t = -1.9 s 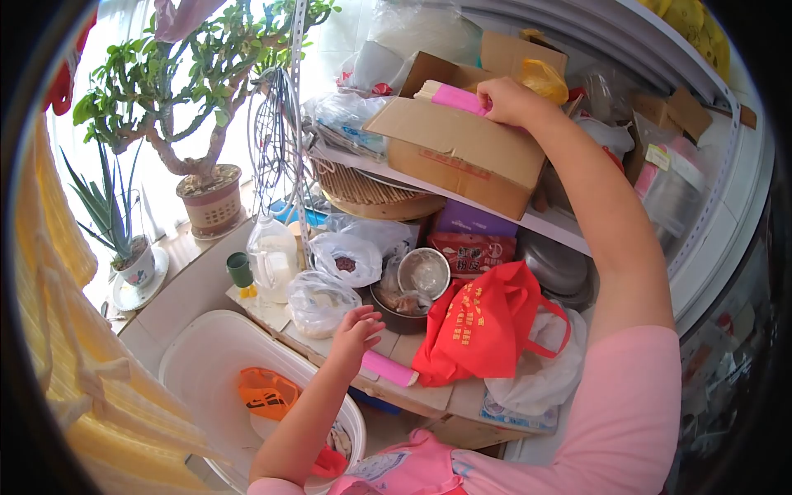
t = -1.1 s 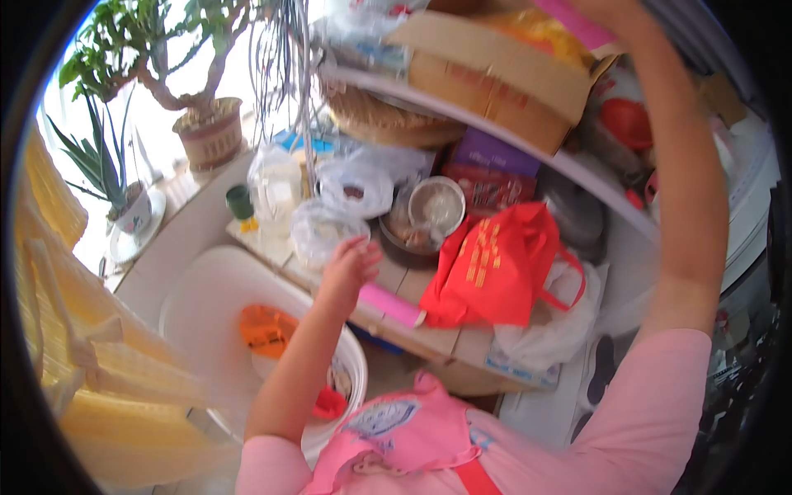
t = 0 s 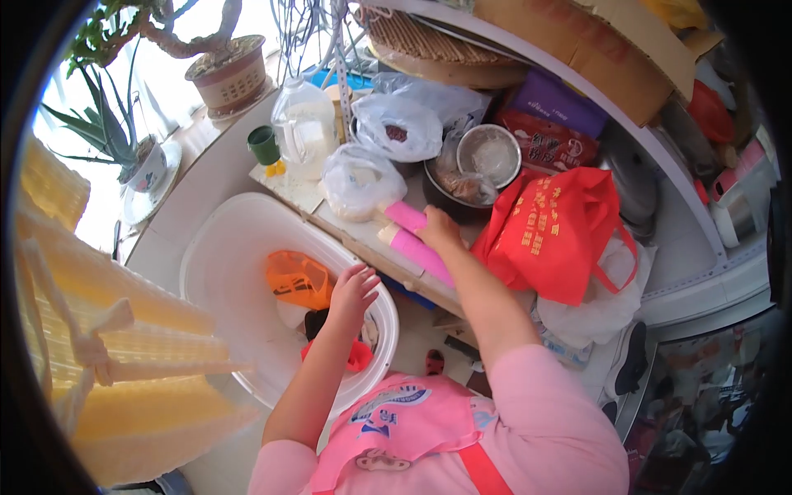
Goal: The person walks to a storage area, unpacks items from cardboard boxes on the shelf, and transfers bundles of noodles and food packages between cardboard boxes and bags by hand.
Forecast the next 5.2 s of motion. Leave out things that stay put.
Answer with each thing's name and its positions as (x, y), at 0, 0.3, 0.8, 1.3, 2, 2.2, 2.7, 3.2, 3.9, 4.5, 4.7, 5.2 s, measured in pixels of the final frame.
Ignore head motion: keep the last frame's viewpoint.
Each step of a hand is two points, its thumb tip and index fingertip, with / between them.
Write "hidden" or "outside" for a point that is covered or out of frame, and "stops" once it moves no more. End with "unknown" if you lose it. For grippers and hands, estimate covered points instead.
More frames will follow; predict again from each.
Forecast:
pink-wrapped noodle bundle: (412, 220) (422, 217) (470, 256) stops
open brown cardboard box: (594, 43) (594, 43) (607, 4) (592, 10) (598, 12) (601, 15) (591, 15) (595, 15) (586, 7) (592, 15) (590, 18) (623, 57)
yellow plastic bag of noodle bundles: (674, 12) (674, 12) (674, 12) hidden outside outside outside outside stops
left hand: (364, 275)/(365, 265) (366, 268)/(367, 257) (632, 12)/outside (611, 20)/outside (613, 22)/(630, 1) (612, 23)/(629, 2) (615, 11)/outside outside (601, 64)/(605, 65) (594, 48)/(597, 55) (597, 56)/(599, 52) (643, 82)/(636, 58)
right hand: (416, 230)/(427, 215) (418, 217)/(422, 190) (665, 60)/(673, 29) unknown

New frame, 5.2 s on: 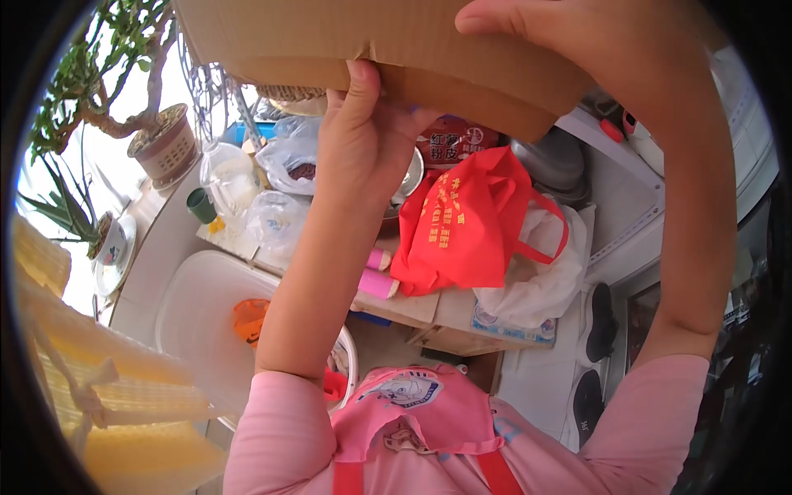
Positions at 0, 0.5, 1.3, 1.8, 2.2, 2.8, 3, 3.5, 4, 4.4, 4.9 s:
open brown cardboard box: (396, 37) (233, 276) (370, 330) (432, 328) (440, 320) (442, 319) (440, 317) (441, 317) (448, 319) (443, 320) (440, 319)
yellow plastic bag of noodle bundles: outside outside outside outside outside (434, 324) (437, 324) (436, 322) (454, 319) (440, 323) (434, 327)
left hand: (346, 62)/(382, 34) (214, 318)/(241, 270) unknown
right hand: (507, 36)/outside (302, 351)/(265, 314) (396, 413)/(386, 404) (446, 402)/(438, 392) (465, 386)/(459, 379) (451, 329)/(431, 300) (459, 314)/(442, 281) (454, 344)/(447, 340) (523, 288)/(524, 253) (476, 306)/(465, 300) (441, 330)/(433, 299)

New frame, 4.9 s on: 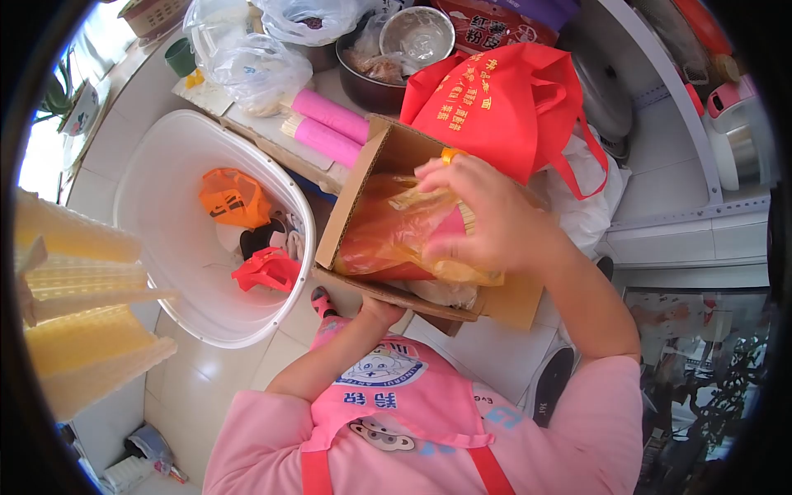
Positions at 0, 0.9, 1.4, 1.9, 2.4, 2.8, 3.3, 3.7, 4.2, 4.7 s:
open brown cardboard box: (423, 225) (422, 225) (419, 224) (422, 224) (424, 231) (425, 226) (417, 224) (398, 233) (406, 229) (423, 265)
yellow plastic bag of noodle bundles: (415, 233) (413, 234) (415, 229) (418, 229) (416, 232) (414, 231) (421, 225) (526, 192) (553, 197) (500, 127)
left hand: (374, 257)/(400, 247) (369, 259)/(396, 250) (368, 263)/(392, 253) (367, 262)/(394, 253) (369, 263)/(395, 253) (372, 259)/(399, 249) (367, 258)/(392, 245) (368, 263)/(394, 252) (364, 264)/(395, 251) (366, 272)/(391, 265)
right hand: (431, 238)/(431, 183) (411, 195)/(401, 172) (389, 188)/(381, 183) (374, 185)/(372, 169) (371, 186)/(364, 179) (376, 182)/(367, 172) (479, 198)/(476, 189) (657, 176)/(684, 145) (720, 142)/(739, 137) unknown

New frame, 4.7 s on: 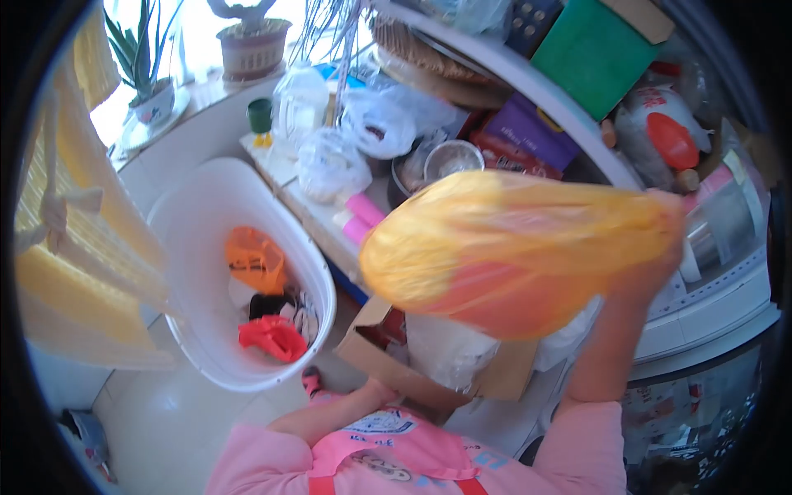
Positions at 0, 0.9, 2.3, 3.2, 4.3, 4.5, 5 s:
open brown cardboard box: (431, 353) (443, 324) (440, 327) hidden hidden hidden hidden
yellow plastic bag of noodle bundles: (507, 254) (551, 42) (552, 40) (554, 48) (592, 126) stops
clear plastic bag with white contents: (448, 350) (448, 350) (448, 350) (448, 350) (443, 338) (460, 321) (529, 223)
left hand: (384, 350)/(404, 349) (379, 349)/(399, 354) (413, 371)/(424, 366) unknown

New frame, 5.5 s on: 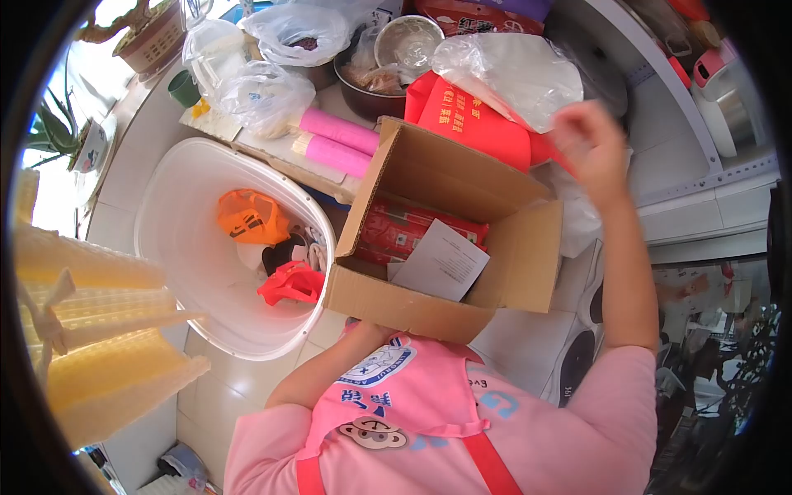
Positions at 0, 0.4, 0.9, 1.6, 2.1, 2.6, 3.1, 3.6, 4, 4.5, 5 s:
open brown cardboard box: hidden hidden hidden (438, 226) (439, 232) (443, 245) (445, 246) (444, 244) (439, 239) stops
folded white printed paper: (441, 262) (439, 270) (433, 215) (444, 197) (438, 214) (526, 193) hidden hidden hidden hidden hidden
pair of red food packages: (408, 235) (408, 235) (408, 235) (408, 235) (408, 235) (408, 235) (408, 235) (408, 235) (408, 235) (414, 244) (419, 255)
right hand: (548, 130)/(557, 119) (438, 250)/(422, 222) (461, 212)/(461, 197) (476, 181)/(478, 176) (483, 197)/(485, 194) (592, 208)/(598, 197) unknown

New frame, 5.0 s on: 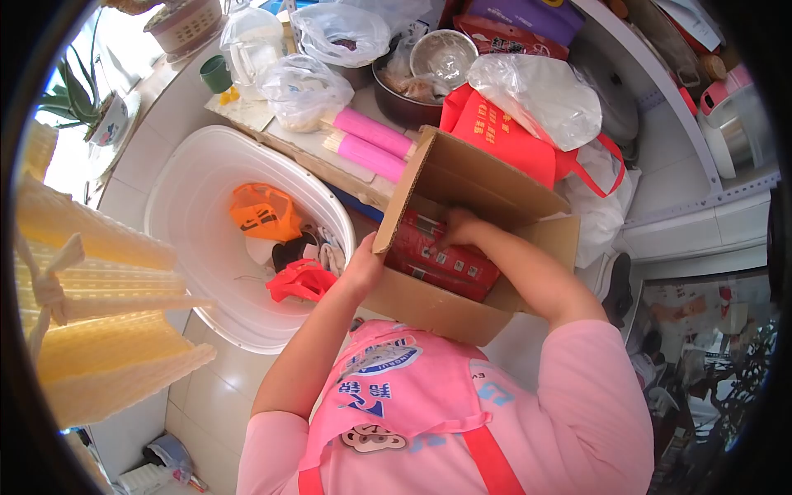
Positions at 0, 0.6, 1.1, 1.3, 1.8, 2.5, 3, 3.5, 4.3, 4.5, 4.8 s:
open brown cardboard box: (468, 238) (469, 241) (470, 244) (468, 244) (468, 240) (448, 229) (452, 228) (475, 247) stops
folded white printed paper: (691, 22) (691, 22) (691, 22) (691, 22) (691, 22) (691, 22) (691, 22) (681, 3) (704, 52) (543, 205) (469, 255)
pair of red food packages: (443, 256) (444, 263) (448, 234) (462, 213) outside (392, 52) (400, 53) (411, 57) stops
left hand: (387, 234)/(389, 236) (385, 235)/(388, 239) (389, 234)/(391, 236) (385, 241)/(394, 239) (385, 243)/(384, 237) (384, 250)/(377, 232) (385, 243)/(380, 231) (390, 234)/(394, 246) (395, 227)/(388, 232) (388, 236)/(390, 240) (389, 234)/(392, 242)
right hand: (437, 253)/(441, 221) (431, 271)/(434, 240) (460, 251)/(466, 219) (495, 251)/(508, 211) (435, 24)/outside (393, 47)/(400, 22) (397, 44)/(402, 26) unknown

